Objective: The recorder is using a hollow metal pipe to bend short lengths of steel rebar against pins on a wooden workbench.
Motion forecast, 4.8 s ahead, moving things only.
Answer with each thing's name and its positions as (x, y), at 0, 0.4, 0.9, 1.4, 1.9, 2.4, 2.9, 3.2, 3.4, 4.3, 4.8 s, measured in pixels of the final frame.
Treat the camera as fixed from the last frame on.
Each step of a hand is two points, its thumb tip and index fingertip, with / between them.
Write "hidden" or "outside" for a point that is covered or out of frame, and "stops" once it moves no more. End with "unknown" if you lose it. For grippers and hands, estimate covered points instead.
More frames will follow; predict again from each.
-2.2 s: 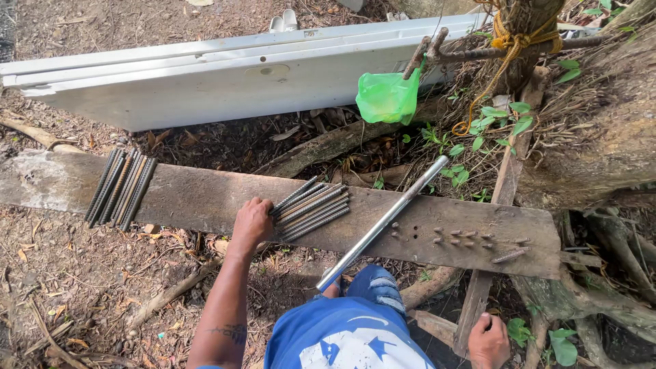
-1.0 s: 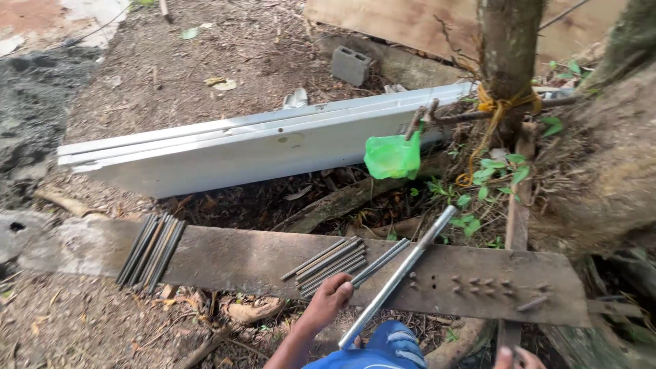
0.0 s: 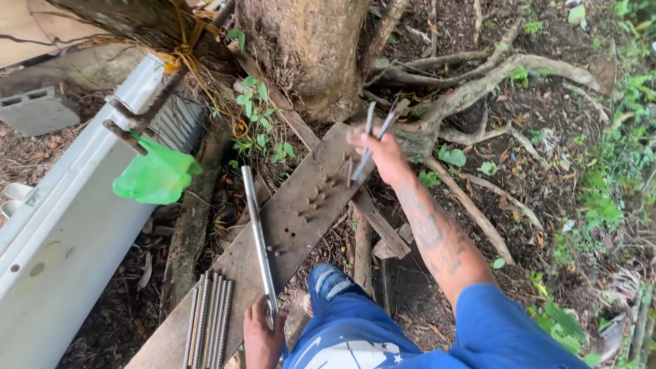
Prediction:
shiny hollow metal pipe: (260, 246) (264, 255) (258, 244) (265, 241) (267, 241) (265, 244) (267, 247) (261, 270) (247, 291) (235, 301) (301, 218)
short ribbed steel rebar: (373, 147) (344, 162) (333, 163) (334, 164) (344, 175) stops
short ribbed steel rebar: (368, 133) (334, 162) (350, 171) (357, 172) (378, 149) (360, 156) (348, 211) (301, 219) (298, 216) (289, 243) (288, 248)
left hand: (283, 311)/(264, 297) (282, 310)/(267, 295) (293, 310)/(262, 288) (285, 309)/(260, 287) (285, 308)/(264, 289) (286, 311)/(265, 292) (286, 316)/(268, 296) (280, 328)/(269, 316) (280, 337)/(268, 327) (270, 347)/(256, 338) (301, 311)/(293, 292)
right hand: (360, 140)/(353, 134) (343, 142)/(339, 145) (340, 153)/(338, 154) (337, 157)/(340, 163) (367, 148)/(367, 150) (353, 157)/(352, 148) (336, 213)/(331, 206) (292, 230)/(281, 222) (299, 225)/(278, 224) (290, 266)/(275, 257) (290, 252)/(287, 254)

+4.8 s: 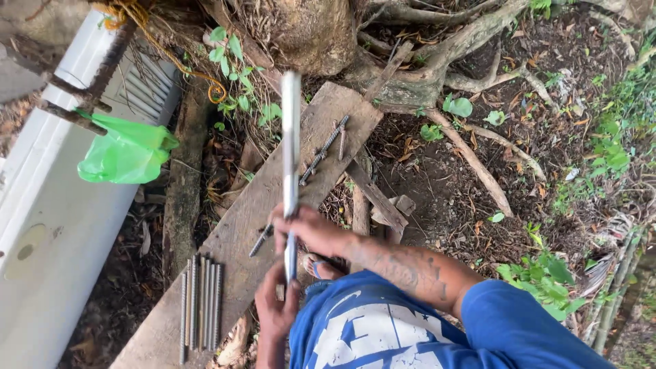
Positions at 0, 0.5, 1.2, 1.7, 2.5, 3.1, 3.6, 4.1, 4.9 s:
shiny hollow metal pipe: (291, 184) (442, 74) (390, 107) (425, 91) (398, 70) (393, 76) (393, 81) (399, 96) (393, 96)
short ribbed steel rebar: (327, 147) (327, 147) (327, 147) (321, 178) (321, 178) (320, 177) (316, 181) (316, 179) (320, 174)
short ribbed steel rebar: (275, 220) (284, 221) (276, 245) stops
left hand: (294, 281)/(284, 262) (274, 232)/(273, 222) (349, 210)/(342, 201) (310, 179)/(309, 173) (306, 178)/(308, 171) (310, 178)/(309, 170) (304, 175)/(308, 167) stops
right hand: (277, 225)/(274, 227) (430, 108)/(426, 112) (416, 127)/(417, 118) (412, 110)/(403, 93) (397, 86)/(383, 79) (396, 86)/(379, 79) (394, 92)/(379, 89) (399, 107)/(384, 99) (426, 87)/(428, 78)

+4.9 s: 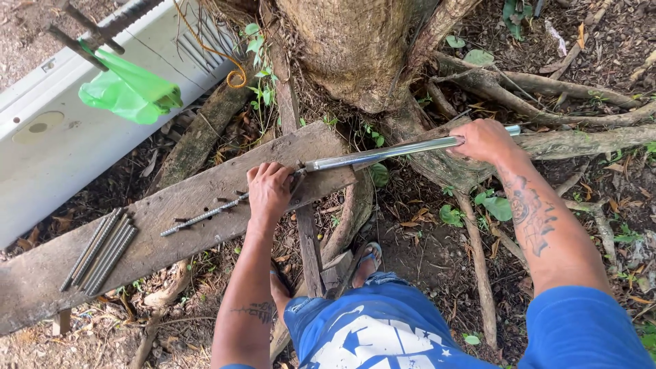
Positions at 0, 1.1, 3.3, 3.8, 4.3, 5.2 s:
shiny hollow metal pipe: (413, 148) (413, 149) (477, 221) (440, 259) (416, 228) (412, 235)
short ribbed steel rebar: (282, 180) (281, 181) hidden hidden hidden (325, 195)
right hand: (448, 153)/(455, 145) (451, 153)/(452, 142) (528, 247)/(524, 257) (477, 298)/(483, 307) (473, 294)/(486, 297) (465, 313)/(480, 317)

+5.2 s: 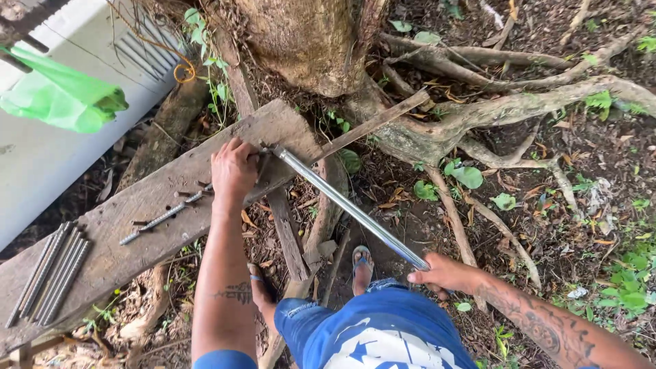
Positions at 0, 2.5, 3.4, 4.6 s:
shiny hollow metal pipe: (354, 210) (265, 221) (285, 230) (289, 254)
short ribbed steel rebar: (240, 169) (243, 148) (243, 148) (236, 171)
left hand: (256, 157)/(254, 153) (268, 243)/(262, 221) (296, 277)/(282, 263) (302, 279)/(288, 266)
right hand: (410, 277)/(425, 278) (267, 312)/(260, 303) (281, 201)/(284, 207) (282, 138)/(276, 138)

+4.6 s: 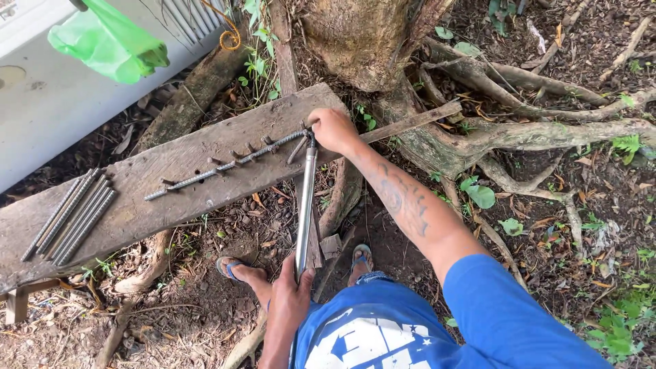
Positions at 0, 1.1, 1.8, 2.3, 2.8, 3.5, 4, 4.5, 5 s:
shiny hollow metal pipe: (302, 241) (306, 249) (283, 235) (281, 238) (288, 250) (304, 244) (309, 234) (288, 238) (283, 252)
short ribbed steel rebar: (272, 147) (275, 150) (273, 148) (272, 151) (272, 151) (268, 156) (271, 158) (266, 156) (260, 162)
left hand: (311, 269)/(299, 253) (316, 266)/(306, 251) (290, 248)/(281, 239) (288, 250)/(276, 235) (264, 318)/(251, 303) (300, 327)/(289, 312) (306, 308)/(295, 296) (272, 317)/(259, 303) (234, 336)/(232, 336)
right hand: (317, 123)/(311, 122) (316, 134)/(312, 131) (315, 132)/(310, 131) (288, 221)/(280, 215) (281, 246)/(283, 238) (331, 142)/(319, 128) (330, 146)/(320, 130) (320, 152)/(316, 138) (324, 161)/(319, 147)

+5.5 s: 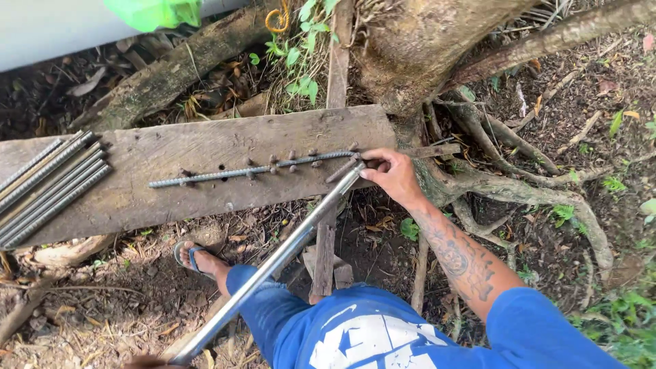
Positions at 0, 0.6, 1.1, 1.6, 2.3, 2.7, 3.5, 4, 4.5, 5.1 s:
shiny hollow metal pipe: (269, 266) (312, 265) (310, 269) (293, 269) (291, 263) (290, 261) (288, 249) (282, 251) (294, 234) (299, 250)
short ribbed steel rebar: (311, 159) (320, 177) (332, 175) (321, 170) (317, 166) (325, 163) (330, 134) (318, 143) (324, 137) (324, 135)
left hand: (199, 345)/(202, 345) (305, 293)/(297, 270) (284, 353)/(276, 312) (227, 359)/(218, 353) unknown
right hand: (366, 176)/(364, 161) (368, 196)/(370, 186) (370, 181)/(371, 171) (364, 178)/(364, 166) (365, 179)/(367, 169) (370, 178)/(373, 170) (362, 135)/(361, 128) (346, 150)/(347, 134) (420, 135)/(415, 129) (367, 144)/(371, 128)

